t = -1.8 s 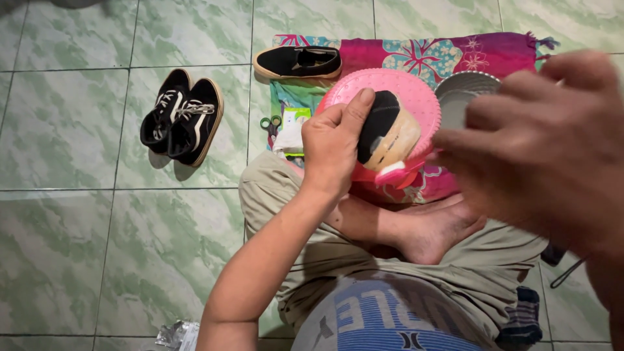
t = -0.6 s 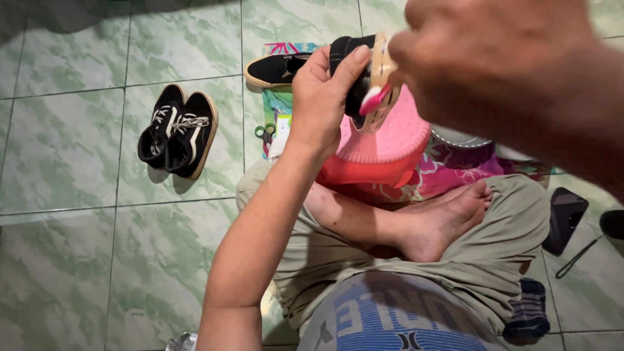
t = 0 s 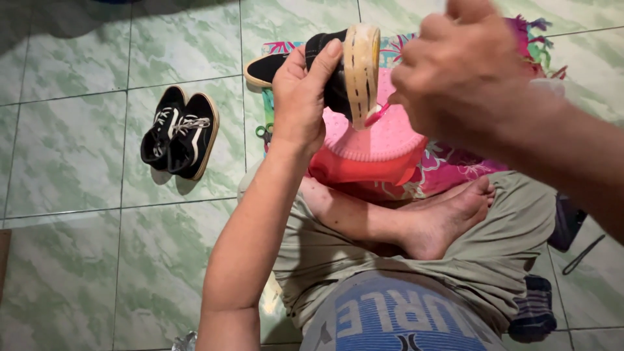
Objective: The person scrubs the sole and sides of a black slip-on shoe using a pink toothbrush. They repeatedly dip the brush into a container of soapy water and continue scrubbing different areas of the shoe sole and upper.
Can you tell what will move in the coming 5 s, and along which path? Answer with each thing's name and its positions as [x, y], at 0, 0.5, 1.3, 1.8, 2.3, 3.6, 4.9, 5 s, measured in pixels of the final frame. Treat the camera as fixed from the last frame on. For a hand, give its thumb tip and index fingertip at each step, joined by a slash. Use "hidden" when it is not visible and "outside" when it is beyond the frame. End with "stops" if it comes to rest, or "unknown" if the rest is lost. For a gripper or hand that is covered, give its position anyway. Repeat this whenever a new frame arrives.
black slip-on shoe: [345, 74] [341, 69] [311, 165] [302, 135] [335, 99] [369, 69] [347, 79] [342, 79]
pink toothbrush: [385, 107] [376, 104] [339, 168] [360, 145] [429, 148] [576, 118] [463, 142] [453, 144]
left hand: [335, 44]/[329, 50] [324, 39]/[321, 44] [261, 168]/[261, 178] [250, 155]/[257, 143] [312, 77]/[314, 74] [355, 62]/[370, 51] [322, 73]/[327, 64] [317, 73]/[323, 60]
right hand: [412, 66]/[424, 85] [392, 71]/[426, 91] [354, 167]/[357, 166] [372, 150]/[376, 150] [437, 160]/[439, 152] [589, 127]/[589, 128] [526, 175]/[531, 154] [460, 181]/[464, 157]

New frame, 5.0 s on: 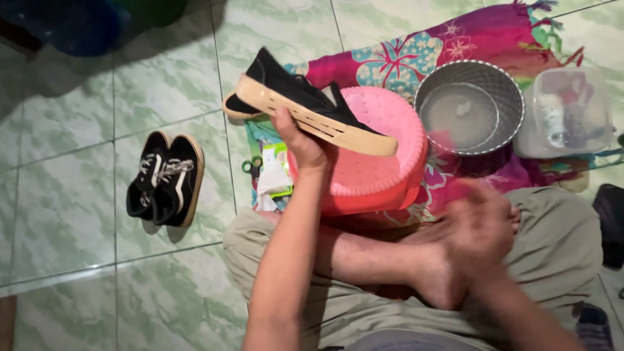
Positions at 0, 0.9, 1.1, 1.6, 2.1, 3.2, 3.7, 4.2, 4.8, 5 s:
black slip-on shoe: [310, 109] [307, 126] [308, 126] [310, 127] [308, 119] [307, 118] [306, 119] [311, 124] [312, 129] [314, 130]
pink toothbrush: [452, 166] [405, 151] [359, 153] [406, 156] [398, 159] [388, 144] [369, 141] [383, 134] [409, 147] [414, 151]
left hand: [280, 108]/[285, 92] [290, 113]/[264, 107] [287, 113]/[268, 103] [281, 116]/[274, 100] [287, 103]/[266, 101] [289, 115]/[264, 113] [285, 118]/[260, 112] [283, 126]/[272, 102] [273, 125]/[297, 98] [275, 126]/[291, 99]
right hand: [467, 209]/[467, 180] [410, 178]/[404, 160] [380, 186]/[373, 168] [414, 179]/[409, 156] [407, 184]/[403, 162] [434, 153]/[404, 139] [417, 129]/[387, 130] [413, 126]/[403, 128] [433, 139]/[423, 136] [433, 141]/[426, 139]

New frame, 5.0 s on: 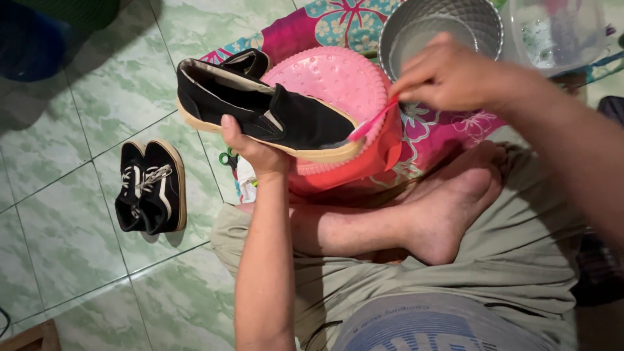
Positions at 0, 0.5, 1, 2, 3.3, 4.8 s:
pink toothbrush: [380, 114] [387, 124] [347, 146] [346, 159] [312, 159] [384, 123]
left hand: [224, 121]/[235, 87] [224, 119]/[235, 84] [225, 120]/[234, 89] [233, 116]/[251, 102] [235, 114]/[247, 97] [226, 94]/[229, 77]
right hand: [399, 98]/[391, 97] [402, 112]/[391, 115] [376, 126]/[364, 130] [391, 173]/[365, 157] [363, 160]/[330, 159] [394, 149]/[391, 129]

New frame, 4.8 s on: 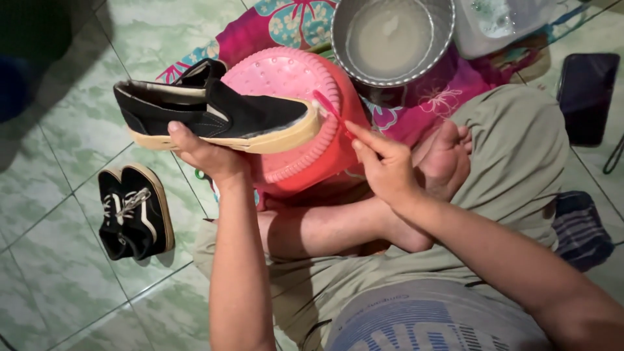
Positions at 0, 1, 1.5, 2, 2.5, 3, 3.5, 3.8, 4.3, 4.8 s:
black slip-on shoe: [219, 119] [217, 104] [219, 102] [217, 105] stops
pink toothbrush: [338, 119] [329, 120] [318, 126] [274, 146] [301, 133] [285, 140] [326, 127] [265, 133] [320, 118] [329, 115]
left hand: [168, 116]/[173, 96] [174, 86]/[188, 95] [172, 84]/[188, 100] [172, 92]/[188, 103] [172, 97]/[189, 110] [171, 96]/[193, 110] [175, 97]/[190, 107] [174, 95]/[189, 104] [173, 91]/[184, 96] [173, 93]/[185, 93]
right hand: [354, 143]/[346, 125] [342, 146]/[338, 125] [330, 145]/[322, 125] [314, 162]/[294, 153] [332, 158]/[312, 145] [332, 165]/[302, 152] [358, 154]/[333, 143] [314, 154]/[286, 140] [340, 148]/[330, 126] [348, 142]/[337, 122]

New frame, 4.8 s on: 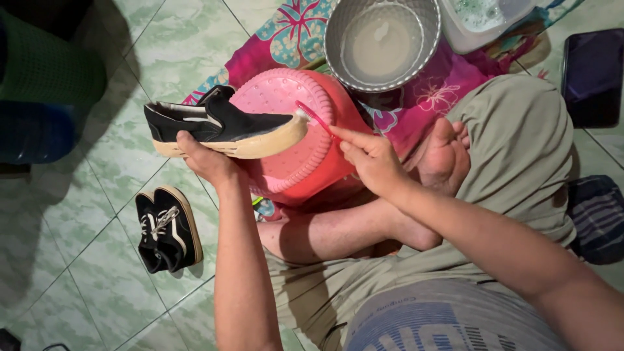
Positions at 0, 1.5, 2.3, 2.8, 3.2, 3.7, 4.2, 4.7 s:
black slip-on shoe: [226, 127] [226, 132] [227, 133] [233, 133] [238, 117] [235, 120] [228, 123] [233, 119]
pink toothbrush: [323, 123] [334, 162] [263, 164] [266, 160] [310, 167] [302, 166] [279, 155] [289, 151]
left hand: [182, 120]/[194, 118] [172, 128]/[186, 108] [175, 127]/[196, 124] [178, 124]/[199, 128] [185, 116]/[185, 98] [186, 116]/[170, 105] [185, 118]/[168, 108] [191, 113]/[172, 105]
right hand: [343, 146]/[331, 129] [372, 164]/[341, 164] [302, 148]/[269, 162] [310, 148]/[273, 158] [350, 152]/[316, 165] [345, 166]/[308, 162] [318, 168]/[289, 151] [339, 153]/[303, 157]

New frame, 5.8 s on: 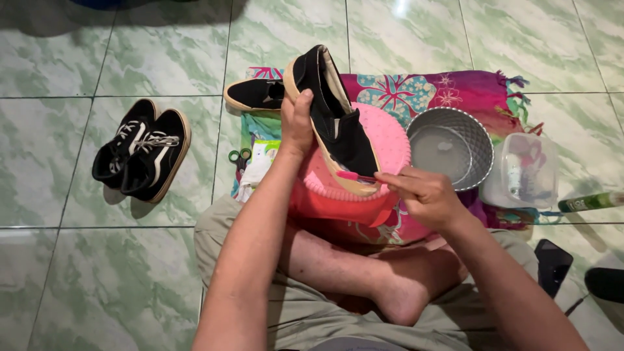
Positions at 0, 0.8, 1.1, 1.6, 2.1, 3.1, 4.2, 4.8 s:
pink toothbrush: [365, 178] [361, 182] [393, 200] [376, 187] [354, 175] [417, 187] [396, 205] [403, 205]
left hand: [307, 90]/[300, 63] [311, 90]/[306, 74] [314, 89]/[305, 69] [315, 90]/[307, 74] [316, 90]/[307, 74] [313, 90]/[312, 68] [311, 89]/[304, 63] [309, 90]/[308, 68]
right hand: [409, 187]/[381, 179] [413, 177]/[375, 180] [434, 191]/[404, 195] [419, 188]/[383, 186] [398, 172]/[369, 169] [447, 194]/[432, 184] [421, 212]/[406, 201] [425, 214]/[415, 203]

